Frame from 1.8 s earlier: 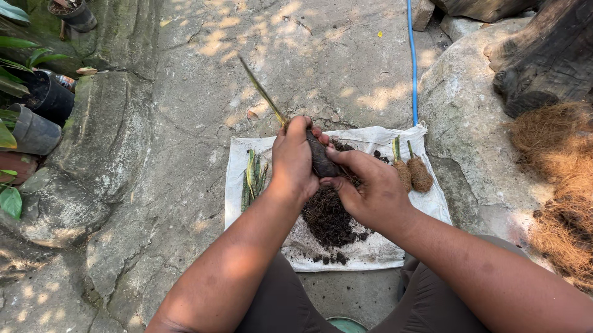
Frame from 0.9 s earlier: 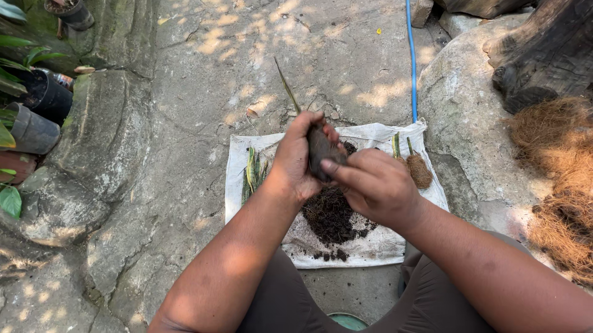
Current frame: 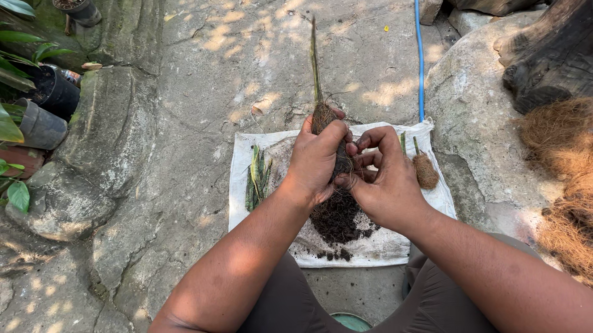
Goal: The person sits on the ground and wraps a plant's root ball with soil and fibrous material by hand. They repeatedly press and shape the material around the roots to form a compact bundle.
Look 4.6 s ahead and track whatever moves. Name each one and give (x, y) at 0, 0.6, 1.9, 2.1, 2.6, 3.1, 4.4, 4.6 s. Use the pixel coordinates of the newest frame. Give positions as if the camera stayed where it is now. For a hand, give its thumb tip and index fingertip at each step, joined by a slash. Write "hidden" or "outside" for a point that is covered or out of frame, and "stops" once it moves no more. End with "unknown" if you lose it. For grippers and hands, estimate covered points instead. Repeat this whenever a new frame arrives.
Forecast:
snake plant cutting with dark soil root ball: (325, 120) (327, 124) (332, 143) (328, 144) (334, 127) (341, 140) (400, 129) (366, 133)
left hand: (343, 124)/(339, 114) (347, 132)/(344, 118) (333, 122)/(335, 116) (330, 119)/(333, 113) (344, 137)/(347, 118) (358, 160)/(361, 134) (326, 121)/(356, 129) (323, 129)/(363, 139)
right hand: (340, 179)/(361, 145) (342, 176)/(358, 145) (336, 189)/(359, 135) (343, 182)/(351, 135) (355, 186)/(367, 150) (346, 192)/(369, 153) (373, 128)/(377, 124) (374, 129)/(362, 123)

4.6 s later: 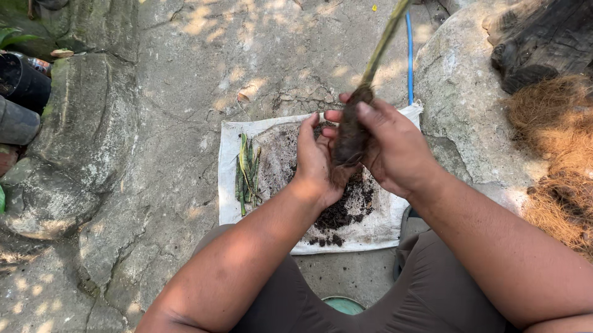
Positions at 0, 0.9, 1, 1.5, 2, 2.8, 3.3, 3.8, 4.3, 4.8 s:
snake plant cutting with dark soil root ball: (355, 117) (355, 141) (374, 134) (369, 142) (380, 141) (372, 149) (370, 150) (370, 132) (391, 128) (368, 143)
left hand: (311, 114)/(352, 124) (282, 117)/(333, 111) (293, 130)/(352, 131) (297, 128)/(346, 133) (311, 128)/(364, 143) (303, 136)/(365, 128) (299, 135)/(354, 133) (294, 131)/(350, 128) (305, 135)/(366, 149) (302, 134)/(363, 137)
right hand: (363, 113)/(351, 106) (360, 117)/(341, 115) (351, 132)/(344, 128) (363, 122)/(367, 113) (360, 137)/(357, 140) (343, 157)/(342, 157) (346, 150)/(352, 136) (372, 107)/(361, 114) (365, 120)/(374, 146) (354, 143)/(349, 145)

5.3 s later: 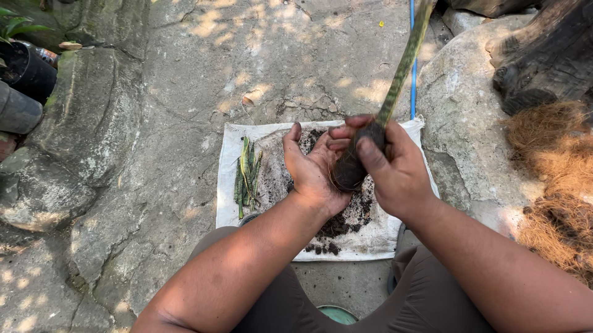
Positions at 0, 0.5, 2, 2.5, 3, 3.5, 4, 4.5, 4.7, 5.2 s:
snake plant cutting with dark soil root ball: (369, 139) (364, 143) (357, 167) (375, 165) (382, 167) (374, 171) (377, 163) (381, 162) (341, 154) (352, 155)
left hand: (295, 131)/(348, 130) (307, 143)/(347, 143) (311, 134)/(314, 102) (342, 161)/(346, 105) (350, 177)/(353, 124) (348, 176)/(349, 130) (351, 177)/(350, 142) (356, 186)/(356, 144) (310, 116)/(313, 96) (321, 128)/(332, 113)
right hand: (363, 142)/(355, 129) (364, 128)/(357, 124) (404, 168)/(356, 124) (422, 142)/(377, 102) (426, 119)/(365, 106) (416, 123)/(361, 113) (409, 113)/(368, 108) (417, 112)/(374, 101) (395, 147)/(344, 130) (377, 138)/(347, 123)

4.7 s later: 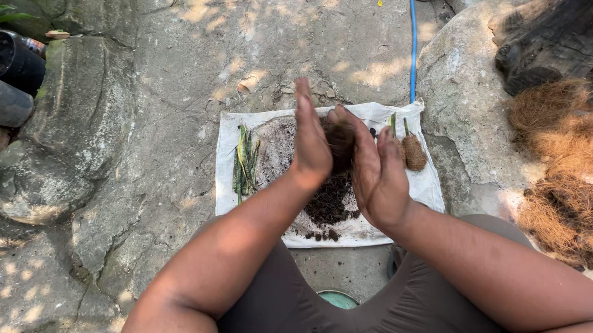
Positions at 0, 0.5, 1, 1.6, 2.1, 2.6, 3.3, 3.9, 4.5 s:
snake plant cutting with dark soil root ball: (339, 139) (350, 140) (347, 141) (355, 141) (329, 126) (314, 111) (327, 119) (332, 110) (326, 106)
left hand: (306, 99)/(309, 79) (318, 112)/(329, 97) (316, 115)/(323, 98) (353, 136)/(337, 103) (355, 107)/(355, 118) (331, 89)/(333, 104) (337, 95)/(348, 104) (357, 106)/(348, 96) (343, 102)/(329, 98)
right hand: (394, 129)/(341, 113) (375, 120)/(344, 106) (368, 122)/(342, 103) (396, 125)/(367, 87) (402, 111)/(369, 87) (361, 115)/(342, 113) (324, 142)/(334, 125) (334, 143)/(346, 114) (326, 145)/(339, 116)

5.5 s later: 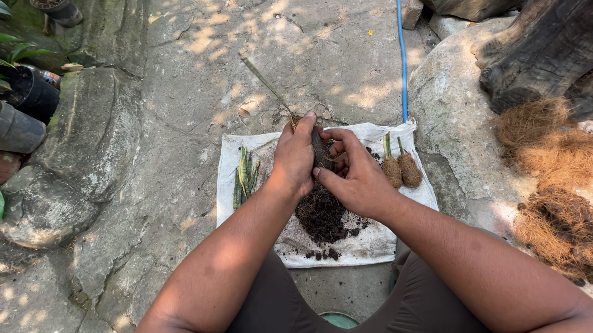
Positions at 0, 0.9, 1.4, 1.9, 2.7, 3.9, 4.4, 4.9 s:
snake plant cutting with dark soil root ball: (315, 141) (305, 140) (309, 133) (309, 137) (305, 131) (304, 142) stops
left hand: (308, 113)/(314, 120) (296, 112)/(300, 117) (313, 117)/(304, 117) (288, 105)/(306, 117) (269, 110)/(311, 117) (298, 107)/(305, 124) (294, 105)/(304, 124) (292, 104)/(306, 126)

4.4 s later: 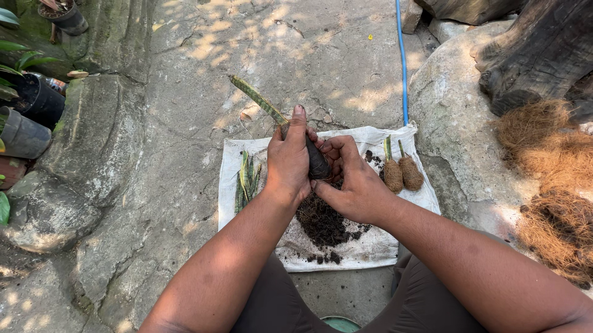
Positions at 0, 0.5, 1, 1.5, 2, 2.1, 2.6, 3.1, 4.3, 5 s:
snake plant cutting with dark soil root ball: (309, 147) (310, 149) (305, 142) (307, 141) (310, 148) (310, 147) (308, 132) (309, 147) (296, 136) (301, 134)
left hand: (296, 110)/(306, 128) (294, 108)/(308, 130) (282, 101)/(300, 123) (307, 109)/(310, 116) (306, 110)/(307, 123) (305, 107)/(308, 124) (324, 119)/(318, 116) (315, 116)/(305, 130) (310, 110)/(301, 126) (316, 113)/(309, 123)
right hand: (320, 185)/(327, 145) (320, 185)/(328, 145) (327, 168)/(333, 140) (325, 164)/(323, 147) (317, 178)/(329, 156) (319, 174)/(329, 153) (317, 170)/(326, 149) (316, 183)/(329, 143) stops

